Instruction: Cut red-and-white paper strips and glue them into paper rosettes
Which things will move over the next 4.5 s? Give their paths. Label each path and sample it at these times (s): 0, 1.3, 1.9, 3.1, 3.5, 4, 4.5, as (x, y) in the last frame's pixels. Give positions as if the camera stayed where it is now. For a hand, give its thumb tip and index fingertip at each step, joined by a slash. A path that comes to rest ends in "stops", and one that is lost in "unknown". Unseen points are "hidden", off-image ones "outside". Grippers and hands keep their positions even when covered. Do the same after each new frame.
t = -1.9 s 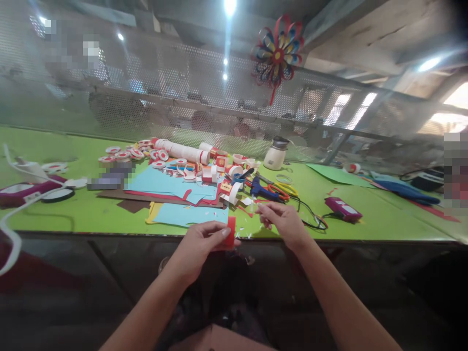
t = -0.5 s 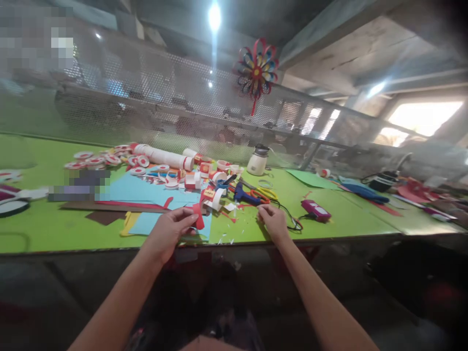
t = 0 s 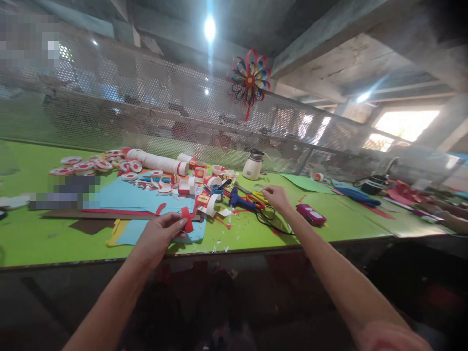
scissors with red and yellow handles: (256, 196) (279, 198) (248, 262) (227, 284) (225, 288) stops
red paper piece with white back: (186, 219) (180, 217) (178, 217) (193, 221) (192, 224) stops
left hand: (190, 221)/(186, 222) (183, 214)/(178, 219) (182, 216)/(177, 219) (200, 220)/(195, 228) (200, 223)/(194, 231) (201, 224)/(196, 232) (199, 226)/(195, 235)
right hand: (260, 190)/(260, 189) (278, 195)/(273, 190) (243, 271)/(241, 248) (221, 287)/(217, 271) (220, 288)/(218, 275) (220, 291)/(217, 275) (219, 292)/(217, 279)

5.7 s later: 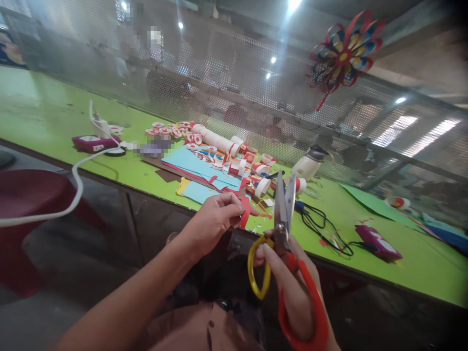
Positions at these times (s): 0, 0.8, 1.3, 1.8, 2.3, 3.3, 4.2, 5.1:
scissors with red and yellow handles: (282, 252) (279, 237) (272, 258) (253, 270) (255, 271) stops
red paper piece with white back: (244, 210) (252, 219) (240, 203) (235, 195) (236, 200) (235, 201) (234, 205) (237, 212)
left hand: (251, 209)/(242, 213) (257, 212)/(248, 215) (243, 197)/(237, 200) (238, 190)/(236, 199) (240, 196)/(238, 205) (242, 198)/(238, 206) (239, 201)/(235, 209) (245, 206)/(240, 215)
right hand: (267, 249)/(265, 237) (262, 225)/(266, 207) (258, 255)/(254, 246) (248, 279)/(243, 257) (246, 273)/(243, 256) (246, 274)/(240, 257) (251, 275)/(242, 261) (246, 272)/(239, 259)

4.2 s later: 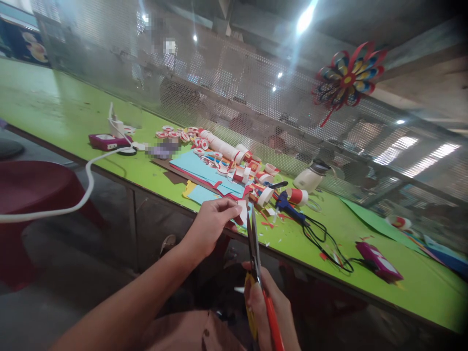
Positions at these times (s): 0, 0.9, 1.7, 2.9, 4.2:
scissors with red and yellow handles: (259, 281) (257, 281) (257, 282) (289, 246) (259, 295)
red paper piece with white back: (241, 212) (245, 219) (243, 221) (258, 235) (246, 220)
left hand: (247, 208)/(242, 215) (252, 213)/(246, 222) (251, 216)/(244, 224) (260, 238)/(258, 245) (249, 222)/(240, 230)
right hand: (254, 281)/(244, 267) (250, 278)/(241, 266) (248, 277)/(240, 278) (266, 246)/(270, 230) (257, 301)/(240, 279)

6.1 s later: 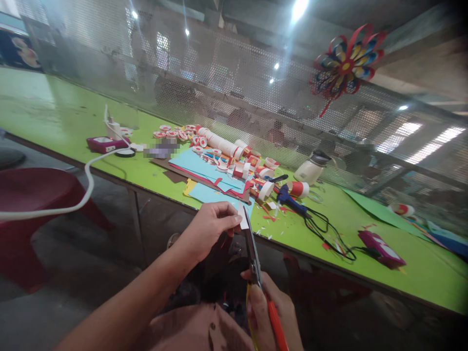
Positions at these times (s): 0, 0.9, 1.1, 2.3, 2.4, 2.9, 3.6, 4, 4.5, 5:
scissors with red and yellow handles: (259, 283) (261, 283) (261, 283) (260, 287) (260, 287) (259, 286) (261, 285) (274, 284) (312, 271) (348, 224)
red paper piece with white back: (243, 217) (245, 224) (245, 224) (243, 228) (243, 228) (242, 229) (242, 228) (239, 222) (235, 214) (237, 200)
left hand: (247, 218)/(238, 225) (248, 227)/(241, 230) (250, 226)/(242, 230) (246, 230)/(239, 232) (245, 231)/(239, 233) (244, 232)/(239, 233) (244, 230)/(238, 231) (245, 223)/(233, 227) (240, 213)/(229, 215) (243, 201)/(233, 201)
right hand: (250, 285)/(241, 283) (256, 284)/(241, 273) (255, 283)/(242, 272) (254, 288)/(241, 279) (254, 288)/(242, 280) (253, 290)/(241, 279) (251, 282)/(243, 280) (258, 281)/(255, 266) (299, 272)/(306, 253) (336, 211)/(340, 212)

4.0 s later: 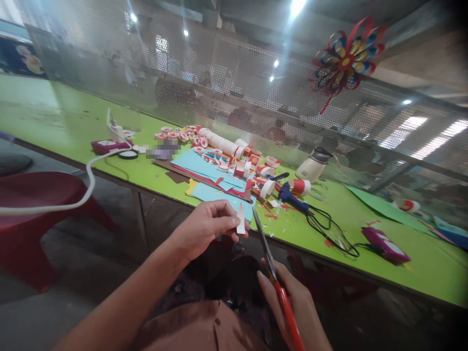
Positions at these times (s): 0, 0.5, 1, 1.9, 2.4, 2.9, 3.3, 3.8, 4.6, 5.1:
scissors with red and yellow handles: (276, 280) (316, 267) (352, 220) (332, 212) stops
red paper piece with white back: (241, 219) (236, 212) (239, 199) (257, 194) (249, 207) (253, 186) (233, 189) (240, 182) (253, 169) (255, 171)
left hand: (246, 220)/(234, 224) (241, 211)/(230, 213) (244, 199)/(234, 199) (254, 196)/(259, 200) (242, 196)/(241, 196) (247, 170)/(243, 172) (224, 156)/(221, 154) (215, 153)/(213, 153) (255, 166)/(250, 168) (258, 175)/(251, 175)
right hand: (261, 277)/(257, 263) (302, 268)/(308, 250) (338, 208)/(342, 209) (272, 196)/(264, 205) (248, 207)/(250, 217) (254, 191)/(252, 196) (234, 192)/(233, 197) (217, 180)/(223, 177) (256, 161)/(258, 166) (256, 163)/(259, 172)

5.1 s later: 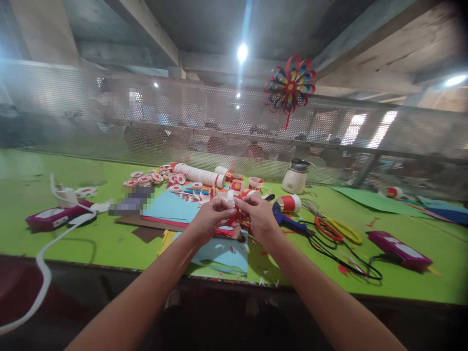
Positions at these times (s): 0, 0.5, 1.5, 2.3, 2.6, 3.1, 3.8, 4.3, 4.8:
red paper piece with white back: (235, 208) (236, 209) (228, 216) (217, 211) (212, 214) (220, 216) (246, 223) (244, 223) (239, 226)
small red-and-gold paper square with white back: (270, 233) (270, 233) (270, 233) (270, 233) (270, 233) (276, 223) (269, 222) (258, 228) (253, 228)
left hand: (240, 212)/(232, 213) (238, 210)/(235, 212) (232, 209)/(234, 209) (214, 206)/(215, 204) (212, 208)/(212, 203) (220, 211)/(220, 209) (252, 221)/(246, 224) (249, 227)/(246, 229) (240, 226)/(239, 228)
right hand: (234, 199)/(241, 206) (239, 196)/(241, 206) (227, 214)/(227, 223) (281, 210)/(279, 215) (278, 227)/(276, 230) (280, 225)/(277, 229) (271, 229)/(268, 229) (264, 232)/(261, 235) (256, 229)/(255, 234)

